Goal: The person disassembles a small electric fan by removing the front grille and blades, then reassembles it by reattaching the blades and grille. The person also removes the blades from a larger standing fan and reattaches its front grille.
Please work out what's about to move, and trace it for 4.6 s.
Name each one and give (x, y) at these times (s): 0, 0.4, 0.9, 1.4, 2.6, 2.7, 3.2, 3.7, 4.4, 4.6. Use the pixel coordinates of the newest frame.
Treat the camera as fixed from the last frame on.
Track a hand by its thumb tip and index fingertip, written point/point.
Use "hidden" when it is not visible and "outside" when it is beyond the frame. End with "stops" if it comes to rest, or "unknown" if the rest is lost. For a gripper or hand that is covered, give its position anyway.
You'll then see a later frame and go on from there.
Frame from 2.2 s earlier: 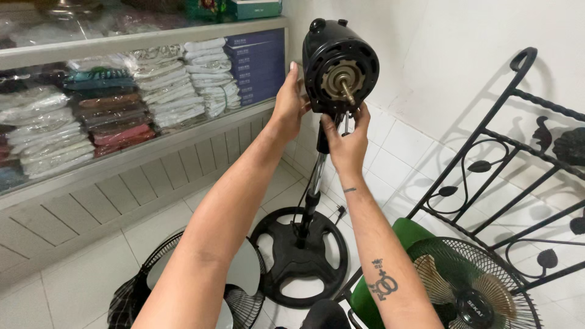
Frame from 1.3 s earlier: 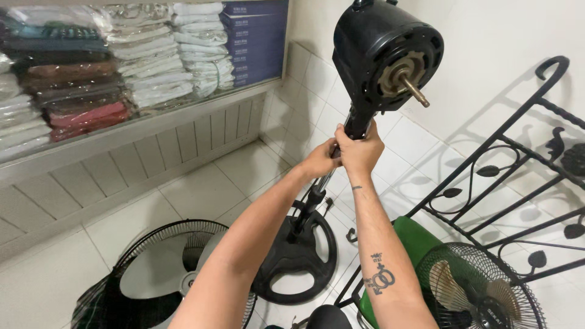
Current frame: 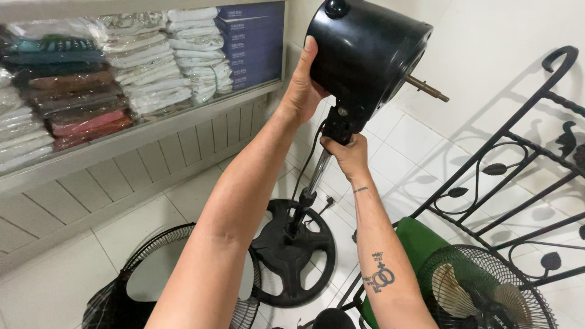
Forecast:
black standing fan: (339, 126) (338, 125) (332, 142) (329, 133) (338, 138) (338, 138) (344, 136) (341, 140) (345, 144) (351, 148)
black-handled screwdriver: hidden hidden (336, 182) (316, 221) (325, 207) (324, 206) (387, 174) (456, 111) (446, 116) (444, 132)
left hand: (307, 46)/(339, 47) (305, 55)/(329, 50) (300, 76)/(315, 74) (336, 147)/(320, 123) (326, 116)/(281, 71) (342, 102)/(281, 52) (344, 34)/outside (315, 16)/outside (371, 110)/(345, 17) (363, 111)/(362, 27)
right hand: (322, 139)/(324, 135) (322, 135)/(326, 132) (323, 176)/(333, 168) (319, 215)/(319, 211) (325, 198)/(331, 189) (324, 198)/(330, 187) (375, 170)/(388, 154) (435, 98)/(430, 101) (426, 107)/(426, 109) (423, 120)/(427, 110)

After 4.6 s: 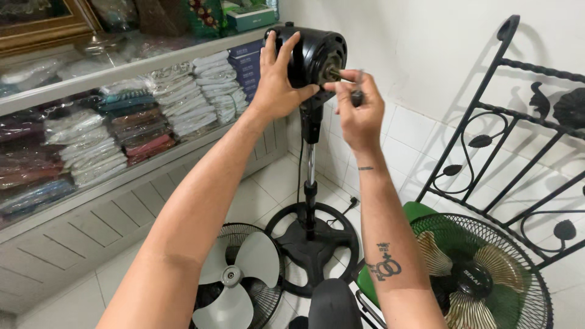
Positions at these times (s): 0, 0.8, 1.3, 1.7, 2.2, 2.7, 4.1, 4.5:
black standing fan: (312, 121) (314, 118) (312, 111) (309, 108) (309, 114) (289, 173) stops
black-handled screwdriver: (357, 91) (338, 96) (330, 100) (327, 103) (327, 106) (315, 165) (263, 272) (241, 244)
grey three-blade fan propeller: (231, 274) (231, 274) (231, 274) (231, 274) (231, 274) (231, 274) (239, 254) (210, 226)
left hand: (314, 91)/(294, 34) (295, 90)/(290, 37) (279, 80)/(285, 29) (274, 76)/(286, 27) (278, 78)/(288, 30) (251, 153)/(237, 107) (229, 290)/(204, 291) (190, 275)/(194, 271)
right hand: (339, 86)/(341, 78) (331, 87)/(318, 94) (321, 89)/(321, 85) (317, 90)/(324, 81) (318, 93)/(323, 83) (305, 157)/(309, 150) (256, 283)/(260, 282) (233, 252)/(233, 252)

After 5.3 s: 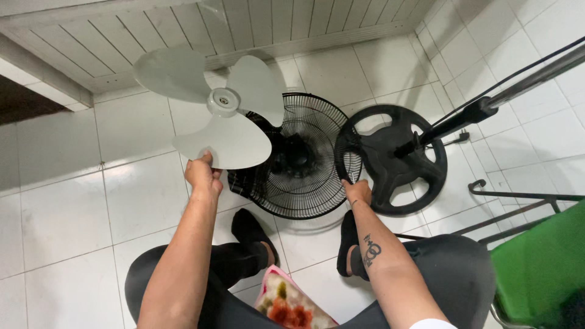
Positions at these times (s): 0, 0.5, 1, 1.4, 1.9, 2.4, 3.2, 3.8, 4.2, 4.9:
black-handled screwdriver: (341, 175) (351, 188) (355, 186) (358, 189) (361, 193) (377, 187) (420, 143) (438, 136) (450, 133) (440, 142)
grey three-blade fan propeller: (223, 101) (203, 96) (202, 93) (200, 91) (192, 88) (169, 94) (131, 125) (279, 150) (291, 154) (292, 157)
black wire grille with open centre ring: (297, 155) (297, 157) (300, 156) (301, 156) (301, 159) (311, 160) (325, 103) (335, 81) (340, 81) (324, 87)
left hand: (207, 152)/(202, 148) (194, 149)/(188, 144) (195, 147)/(189, 144) (194, 145)/(190, 142) (189, 143)/(188, 142) (179, 149)/(178, 146) (156, 168)/(152, 167) (244, 166)/(241, 164) (262, 175)/(261, 175) (232, 125)/(230, 114)
right hand: (343, 181)/(357, 186) (344, 193)/(356, 196) (349, 188)/(361, 183) (345, 188)/(352, 188) (353, 190)/(352, 187) (367, 183)/(365, 183) (404, 137)/(401, 143) (424, 133)/(419, 131) (431, 133)/(427, 128) (422, 136)/(417, 132)

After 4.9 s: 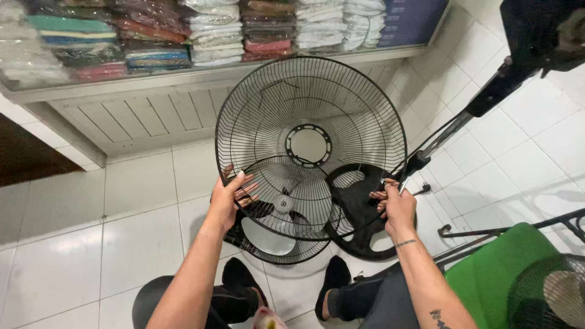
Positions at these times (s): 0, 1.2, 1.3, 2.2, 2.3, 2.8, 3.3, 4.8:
black-handled screwdriver: (402, 186) (332, 127) (330, 126) (327, 127) (327, 127) (331, 119) (400, 109) outside
black wire grille with open centre ring: (309, 145) (312, 141) (312, 143) (312, 146) (312, 147) (313, 138) (362, 131) outside
left hand: (236, 174)/(234, 166) (223, 166)/(220, 149) (224, 167)/(219, 150) (225, 171)/(219, 152) (225, 171)/(219, 152) (222, 172)/(214, 149) (176, 187)/(160, 138) (452, 27)/outside
right hand: (387, 182)/(384, 179) (339, 136)/(340, 123) (335, 134)/(336, 122) (334, 133)/(332, 125) (333, 132)/(332, 124) (333, 127)/(335, 117) (405, 131)/(418, 109) outside

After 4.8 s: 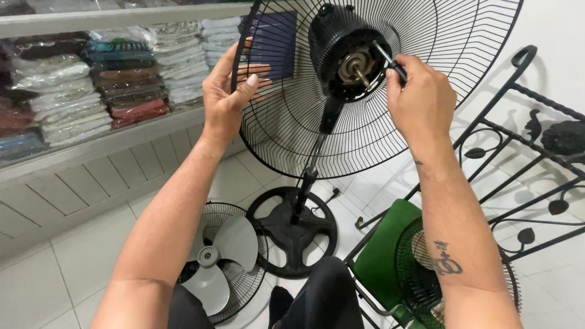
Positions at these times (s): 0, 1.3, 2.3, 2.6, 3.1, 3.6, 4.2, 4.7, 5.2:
black-handled screwdriver: (390, 62) (382, 56) (380, 49) (378, 48) (379, 51) (375, 47) stops
left hand: (255, 77)/(245, 40) (249, 66)/(244, 34) (250, 66)/(239, 38) (248, 64)/(236, 37) (242, 59)/(232, 34) (241, 63)/(230, 39) stops
right hand: (389, 71)/(397, 60) (384, 62)/(391, 54) (380, 61)/(399, 55) (377, 63)/(396, 52) (381, 65)/(403, 45) (374, 64)/(396, 46) (386, 63)/(400, 35) (386, 58)/(402, 39) (377, 58)/(397, 48)

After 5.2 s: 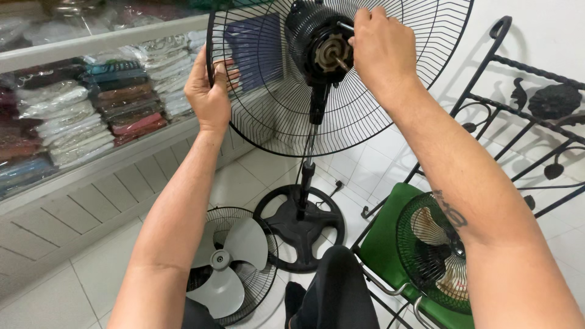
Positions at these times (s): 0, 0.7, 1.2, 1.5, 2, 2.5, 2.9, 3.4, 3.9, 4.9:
right hand: (350, 40)/(368, 29) (346, 39)/(366, 19) (343, 39)/(362, 29) (355, 37)/(364, 21) (367, 39)/(369, 9) (359, 35)/(365, 12) (345, 40)/(364, 22) (348, 37)/(366, 19) (346, 34)/(362, 13) (341, 29)/(358, 25)

